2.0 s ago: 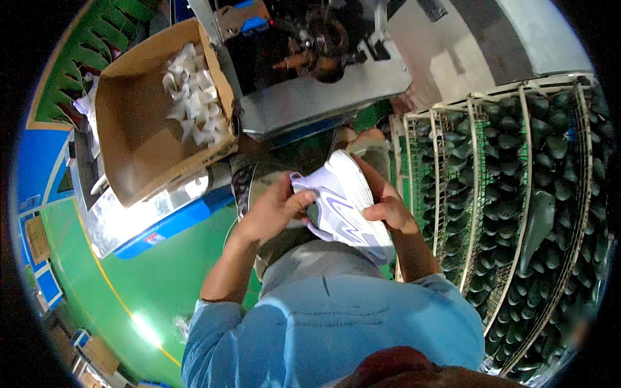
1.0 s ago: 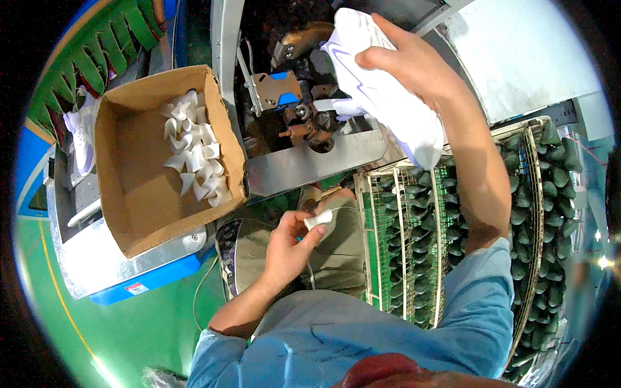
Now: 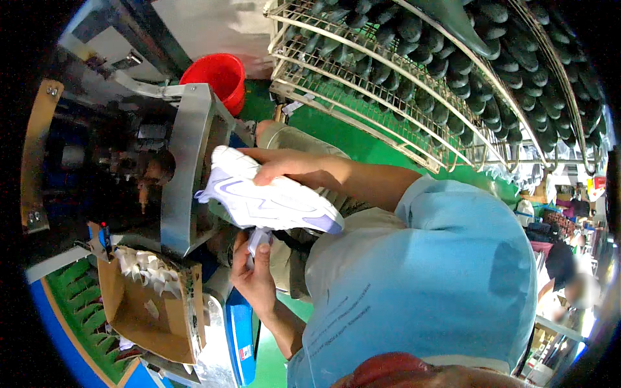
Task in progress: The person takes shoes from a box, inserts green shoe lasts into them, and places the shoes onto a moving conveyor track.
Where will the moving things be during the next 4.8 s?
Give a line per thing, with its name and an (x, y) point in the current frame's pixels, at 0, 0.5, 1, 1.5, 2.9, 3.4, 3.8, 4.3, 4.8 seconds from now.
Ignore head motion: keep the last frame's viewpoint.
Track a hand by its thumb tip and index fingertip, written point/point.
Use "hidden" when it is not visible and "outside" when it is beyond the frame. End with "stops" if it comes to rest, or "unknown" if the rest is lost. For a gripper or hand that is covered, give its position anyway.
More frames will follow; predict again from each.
white and lavender sneaker: (267, 197) (173, 143) (105, 149) (83, 186) (290, 209) (295, 190) outside (201, 381) outside
green shoe last: hidden hidden hidden hidden (277, 126) (401, 97) hidden hidden hidden
left hand: (262, 245)/(258, 242) (234, 191)/(221, 177) (168, 137)/(169, 125) (224, 180)/(230, 172) (299, 241)/(291, 238) (287, 230)/(282, 223) outside (171, 368)/(165, 374) (136, 336)/(145, 343)
right hand: (255, 180)/(229, 169) (163, 170)/(134, 87) (86, 174)/(64, 133) (89, 162)/(55, 127) (329, 133)/(315, 119) (410, 99)/(404, 97) (351, 108)/(351, 111) (182, 154)/(207, 146) (186, 154)/(208, 147)

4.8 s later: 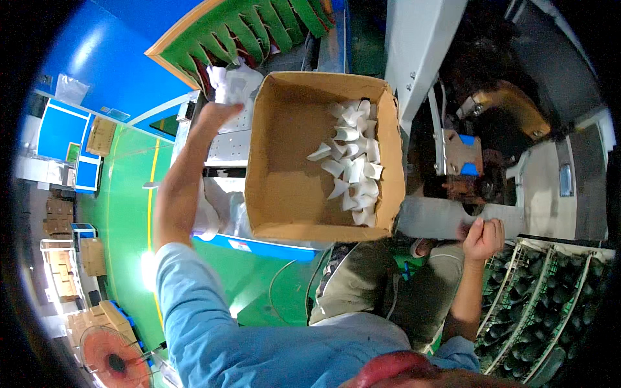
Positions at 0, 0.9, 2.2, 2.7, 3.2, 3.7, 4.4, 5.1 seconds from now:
white and lavender sneaker: (233, 87) (452, 357) (537, 186) (528, 152) (530, 155) (455, 309) (459, 347) (494, 362)
green shoe last: hidden (376, 284) (525, 157) (520, 142) (514, 126) (528, 208) (471, 318) (466, 356)
curved white plastic insert: hidden hidden (484, 228) (449, 214) hidden hidden hidden hidden
left hand: (240, 107)/(228, 115) (370, 331)/(373, 299) (486, 236)/(489, 219) (448, 225)/(455, 216) (423, 245)/(416, 225) (450, 298)/(460, 298) (384, 307)/(392, 293) (380, 308)/(393, 286)
right hand: (481, 216)/(482, 231) (421, 303)/(409, 284) (562, 194)/(582, 144) (523, 123)/(532, 83) (542, 151)/(574, 110) (461, 348)/(500, 313) (471, 334)/(466, 319) (466, 363)/(470, 359)

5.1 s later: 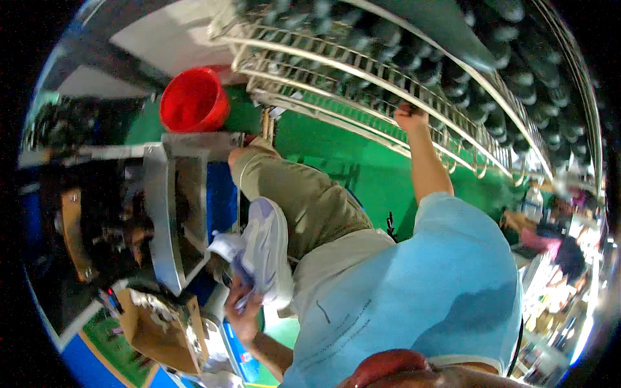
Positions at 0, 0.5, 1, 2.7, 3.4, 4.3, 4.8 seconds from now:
white and lavender sneaker: (262, 252) (201, 382) outside hidden hidden hidden hidden
white and lavender sneaker: (130, 336) (130, 336) (130, 336) (182, 387) (181, 292) (192, 279) (76, 224)
green shoe last: hidden hidden hidden (178, 386) hidden hidden (76, 267)
left hand: (258, 296)/(241, 279) (230, 387)/(227, 385) outside (190, 383)/(186, 386) (196, 308)/(192, 295) (189, 303)/(181, 285) (126, 273)/(120, 253)
right hand: (419, 104)/(412, 101) (297, 106)/(290, 110) (194, 176)/(195, 165) (149, 238)/(157, 232) (216, 327)/(149, 295) (209, 288)/(151, 240) (60, 279)/(36, 233)

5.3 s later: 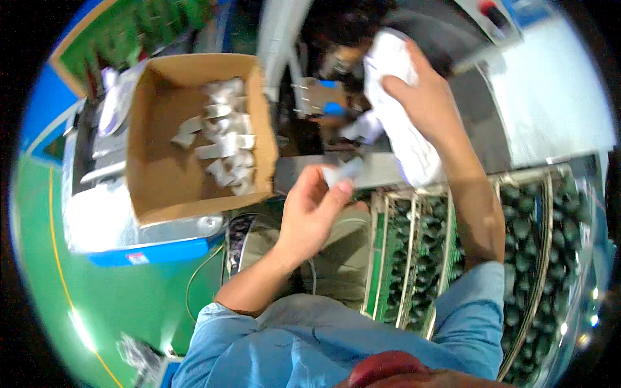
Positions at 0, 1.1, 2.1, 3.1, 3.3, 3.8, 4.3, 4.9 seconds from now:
white and lavender sneaker: (400, 107) (358, 268) (333, 261) (89, 206) (84, 205) stops
white and lavender sneaker: (114, 102) (114, 102) (114, 102) (114, 102) (114, 102) (120, 156) (146, 233) (293, 269)
green shoe last: hidden (397, 173) (399, 334) hidden hidden hidden hidden hidden
left hand: (345, 182)/(342, 173) (357, 274)/(348, 256) (321, 283)/(314, 278) (95, 245)/(83, 234) (103, 134)/(97, 143) (161, 96)/(150, 99) (244, 235)/(235, 234) (290, 285)/(286, 287)
right hand: (388, 84)/(412, 49) (430, 222)/(418, 182) (398, 343)/(398, 333) (367, 180)/(368, 180) (357, 166)/(360, 175) (347, 167)/(356, 178) (291, 283)/(314, 189) (332, 266)/(297, 248)

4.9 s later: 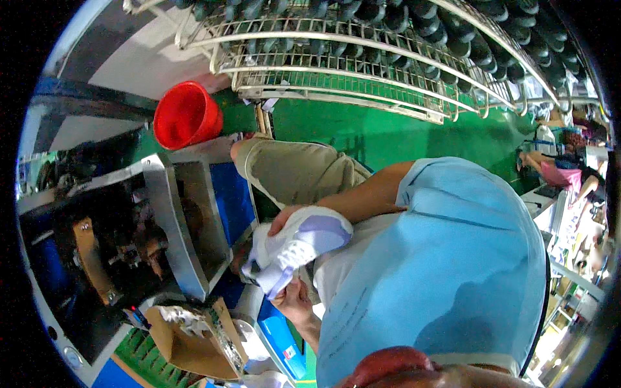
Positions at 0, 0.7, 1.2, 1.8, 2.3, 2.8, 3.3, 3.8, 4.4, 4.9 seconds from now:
white and lavender sneaker: (264, 379) (264, 379) (264, 379) (264, 379) (264, 379) (264, 379) hidden hidden hidden (277, 386)
white and lavender sneaker: (296, 247) (198, 306) (102, 303) (110, 299) (169, 383) (270, 236) (267, 210) (263, 188) outside (286, 375)
green shoe last: hidden hidden hidden hidden (110, 290) (109, 283) (331, 97) (447, 83) hidden hidden
curved white plastic insert: hidden (229, 283) (140, 269) (184, 351) hidden hidden hidden hidden hidden hidden
left hand: (293, 284)/(294, 289) (235, 284)/(226, 278) (142, 276)/(140, 261) (189, 348)/(187, 353) (193, 321)/(184, 268) (289, 261)/(279, 258) (286, 240)/(276, 236) (285, 213)/(272, 211) outside (296, 385)/(302, 386)
right hand: (275, 244)/(266, 259) (238, 260)/(180, 226) (94, 281)/(66, 254) (96, 269)/(72, 261) (198, 261)/(140, 265) (103, 281)/(105, 273) (360, 90)/(347, 84) (460, 81)/(452, 77) (373, 61)/(369, 65) (198, 153)/(196, 142)

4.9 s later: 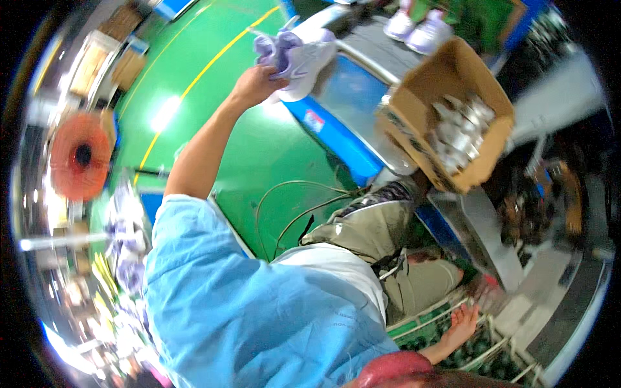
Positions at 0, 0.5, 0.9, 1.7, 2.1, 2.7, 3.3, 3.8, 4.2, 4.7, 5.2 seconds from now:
white and lavender sneaker: (303, 60) (114, 234) hidden hidden hidden hidden hidden hidden hidden hidden hidden
white and lavender sneaker: (296, 73) (120, 248) hidden hidden hidden hidden hidden hidden hidden hidden hidden
white and lavender sneaker: (427, 35) (427, 35) (427, 35) (386, 56) (323, 83) (429, 267) (423, 281) (547, 265) (547, 237) (538, 189) (454, 233)
green shoe last: hidden hidden hidden (424, 39) hidden hidden hidden (560, 214) (552, 213) (542, 213) (532, 212)
curved white plastic insert: hidden hidden hidden hidden hidden hidden hidden (483, 237) (465, 250) hidden hidden
left hand: (284, 86)/(273, 81) (121, 264)/(113, 262) (108, 204)/(107, 207) (411, 55)/(400, 40) (345, 86)/(354, 71) (443, 268)/(441, 255) (448, 262)/(446, 254) (482, 243)/(481, 236) (462, 257)/(460, 250) (466, 187)/(467, 175) (472, 215)/(476, 241)
right hand: (473, 307)/(476, 303) (464, 238)/(473, 222) (485, 245)/(490, 237) (504, 227)/(497, 241) (459, 210)/(482, 199) (439, 293)/(482, 292) (455, 307)/(480, 273) (571, 246)/(590, 235) (563, 199)/(583, 191) (551, 198)/(581, 195) (453, 288)/(492, 279)

